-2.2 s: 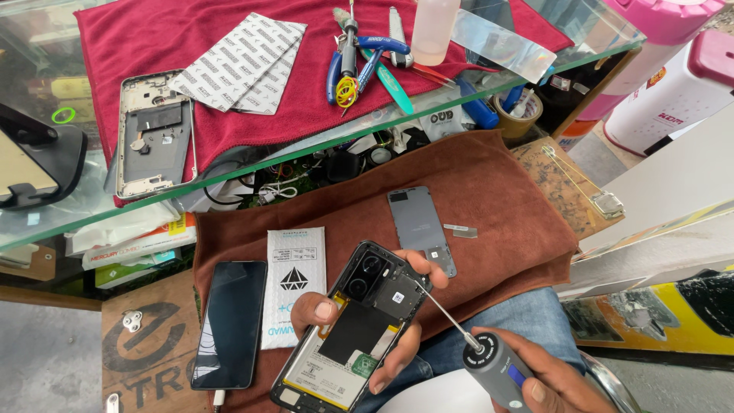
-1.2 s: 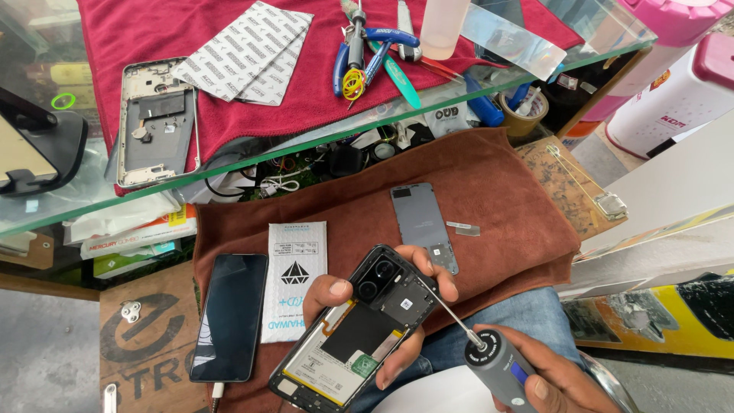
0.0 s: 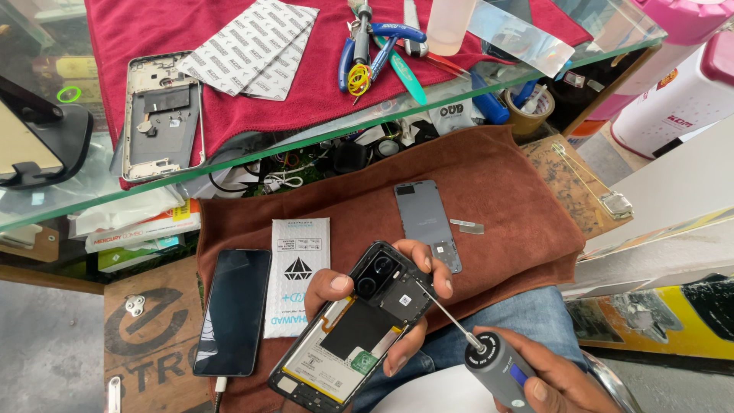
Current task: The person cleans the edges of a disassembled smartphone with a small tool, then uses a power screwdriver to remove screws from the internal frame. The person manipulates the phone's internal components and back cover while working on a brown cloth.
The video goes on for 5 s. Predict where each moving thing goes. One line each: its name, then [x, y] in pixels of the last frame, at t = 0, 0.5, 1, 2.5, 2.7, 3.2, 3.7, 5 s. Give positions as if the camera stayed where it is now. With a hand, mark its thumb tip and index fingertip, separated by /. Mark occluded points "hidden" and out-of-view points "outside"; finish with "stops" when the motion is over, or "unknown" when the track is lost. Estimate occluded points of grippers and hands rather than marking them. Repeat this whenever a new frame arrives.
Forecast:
black smartphone with exposed battery: [352, 330] [353, 332] [360, 337] [356, 341] [358, 342] [358, 344] [357, 346] [405, 337]
gray electric screwdriver: [498, 366] [499, 365] [501, 365] [502, 363] [503, 361] [514, 357] [530, 349] [523, 285]
left hand: [339, 278]/[420, 265] [340, 280]/[421, 266] [353, 288]/[432, 280] [363, 287]/[436, 291] [364, 287]/[437, 283] [368, 283]/[446, 289] [380, 276]/[462, 294] [388, 262]/[452, 276]
right hand: [533, 360]/[492, 336] [534, 361]/[493, 337] [537, 362]/[497, 336] [539, 361]/[499, 335] [541, 360]/[501, 333] [549, 355]/[510, 329] [560, 356]/[524, 324] [569, 282]/[491, 242]

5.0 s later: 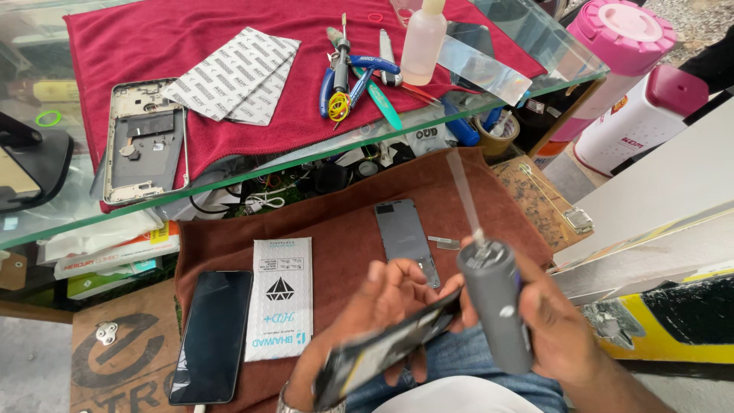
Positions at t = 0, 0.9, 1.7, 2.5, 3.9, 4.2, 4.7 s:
black smartphone with exposed battery: [388, 346] [290, 258] [295, 260] [297, 261] [295, 258] [304, 254] [308, 255]
gray electric screwdriver: [494, 293] [480, 364] [475, 373] [473, 374] [486, 376] [494, 379] [497, 382]
left hand: [370, 274]/[431, 287] [213, 289]/[313, 215] [217, 288]/[343, 232] [223, 287]/[343, 231] [222, 280]/[342, 237] [235, 262]/[334, 219] [245, 259]/[344, 223]
right hand: [534, 288]/[465, 253] [505, 374]/[477, 332] [497, 377]/[469, 338] [493, 380]/[468, 339] [504, 387]/[483, 332] [510, 394]/[492, 335] [512, 396]/[495, 336]

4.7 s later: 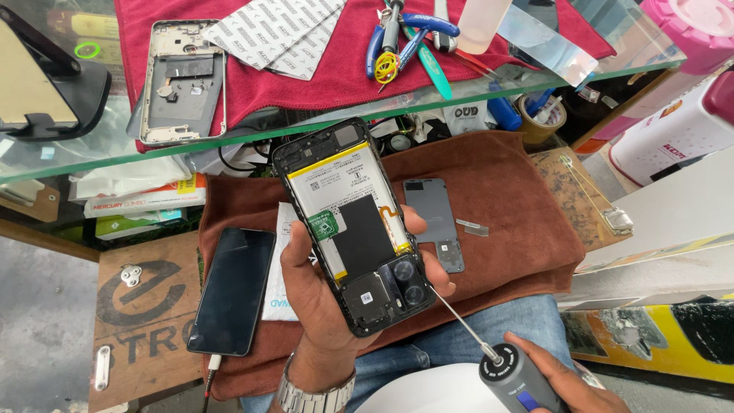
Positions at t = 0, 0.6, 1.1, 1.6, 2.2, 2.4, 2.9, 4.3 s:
black smartphone with exposed battery: [353, 226] [359, 233] [369, 240] [372, 242] [370, 240] [372, 242] [376, 245] [400, 252]
gray electric screwdriver: [513, 379] [510, 371] [507, 369] [508, 369] [505, 366] [507, 366] [507, 362] [519, 373]
left hand: [288, 222]/[396, 197] [291, 233]/[398, 201] [300, 245]/[409, 210] [303, 248]/[418, 215] [302, 246]/[424, 224] [302, 249]/[423, 225] [307, 251]/[429, 226] [337, 222]/[453, 216]
right hand: [528, 395]/[515, 333] [528, 389]/[513, 328] [523, 387]/[514, 329] [523, 390]/[515, 331] [521, 385]/[513, 329] [522, 382]/[514, 328] [526, 374]/[516, 323] [540, 389]/[522, 328]

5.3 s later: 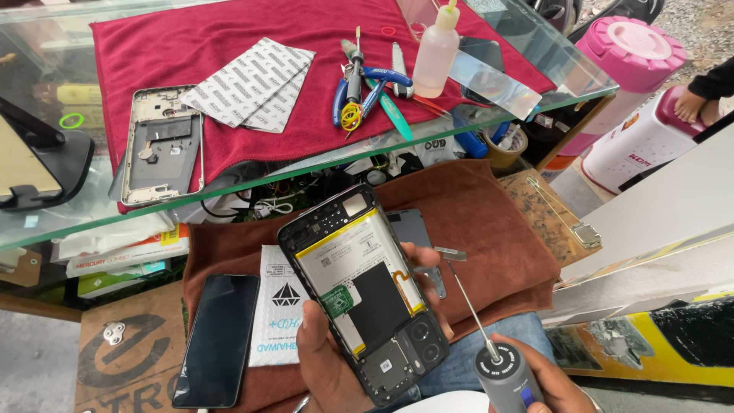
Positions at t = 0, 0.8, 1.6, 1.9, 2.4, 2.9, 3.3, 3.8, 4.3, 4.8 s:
black smartphone with exposed battery: [364, 294] [387, 385] [200, 360] [333, 292] [338, 308] [348, 326] [345, 325] [344, 323] [346, 321] [350, 324]
gray electric screwdriver: [507, 377] [492, 381] [521, 396] [504, 385] [484, 400] [491, 409] stops
left hand: [307, 303]/[399, 244] [423, 287]/[436, 292] [227, 252]/[247, 256] [286, 266]/[330, 264] [292, 312]/[367, 225] [303, 337]/[382, 242] [301, 332]/[383, 242] [302, 326]/[385, 243] [294, 328]/[380, 246] [297, 333]/[382, 242]
right hand: [525, 392]/[503, 340] [496, 395]/[487, 346] [511, 391]/[481, 371] [534, 378]/[503, 360] [492, 401]/[476, 368] [475, 344]/[460, 308] [439, 366]/[432, 352] [440, 368]/[432, 354] [438, 365]/[431, 352] [437, 377]/[438, 350]

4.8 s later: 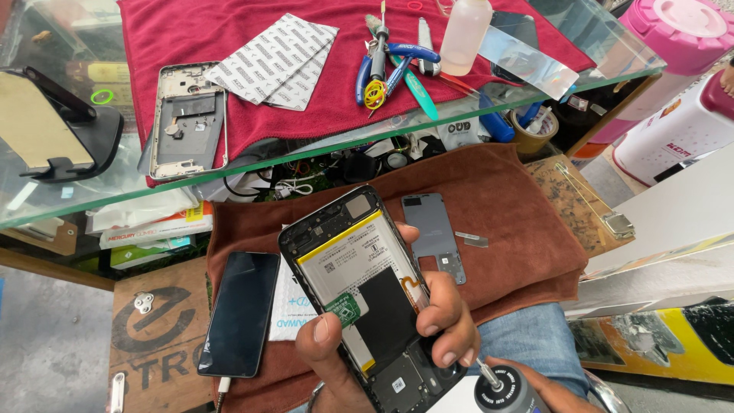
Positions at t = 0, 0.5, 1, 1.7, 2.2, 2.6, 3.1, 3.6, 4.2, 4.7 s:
black smartphone with exposed battery: [369, 302] [374, 307] [386, 318] [387, 314] [395, 320] [397, 320] [399, 324] [390, 316] [436, 296] [507, 301]
gray electric screwdriver: [507, 395] [509, 395] [514, 398] [514, 394] [516, 397] [517, 397] [511, 395] [505, 391] [546, 338] [603, 261]
left hand: [316, 308]/[404, 221] [329, 314]/[411, 224] [352, 316]/[436, 231] [359, 331]/[440, 239] [357, 336]/[438, 239] [365, 336]/[448, 245] [359, 331]/[454, 254] [354, 325]/[441, 247] [434, 394]/[431, 257] [426, 256]/[512, 281]
right hand: [454, 361]/[458, 333] [455, 361]/[456, 335] [461, 372]/[467, 337] [468, 377]/[480, 352] [475, 380]/[502, 337] [497, 371]/[521, 312] [529, 343]/[491, 309] [519, 374]/[494, 342] [604, 324]/[526, 296] [648, 262]/[590, 214]

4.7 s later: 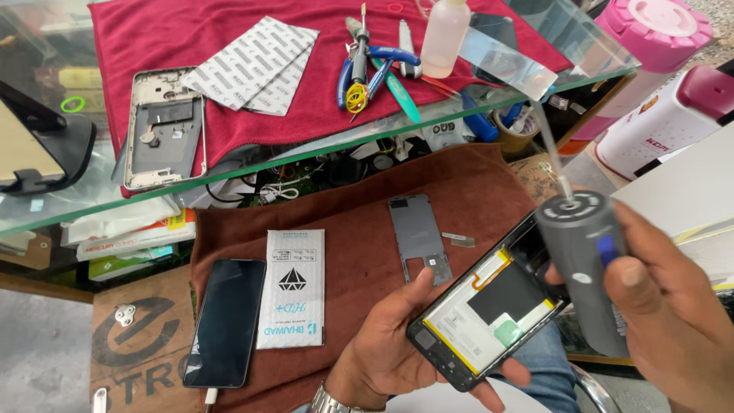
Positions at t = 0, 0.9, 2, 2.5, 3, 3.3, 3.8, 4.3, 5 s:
black smartphone with exposed battery: [495, 303] [444, 250] [358, 238] [345, 244] [345, 246] [351, 250] [364, 256] [374, 259] [383, 264]
gray electric screwdriver: [587, 262] [522, 387] [506, 402] [497, 401] [494, 396] [493, 397] [485, 398] [483, 393] [478, 387]
left hand: [415, 260]/[500, 283] [390, 254]/[473, 244] [285, 298]/[370, 205] [281, 316]/[365, 208] [280, 327]/[367, 208] [285, 336]/[397, 213] [303, 342]/[419, 218] [317, 351]/[432, 225] [330, 359]/[442, 233]
right hand: [630, 262]/[574, 215] [545, 365]/[522, 327] [512, 392]/[493, 369] [504, 395]/[488, 370] [506, 387]/[488, 363] [508, 389]/[488, 363] [500, 394]/[480, 361] stops

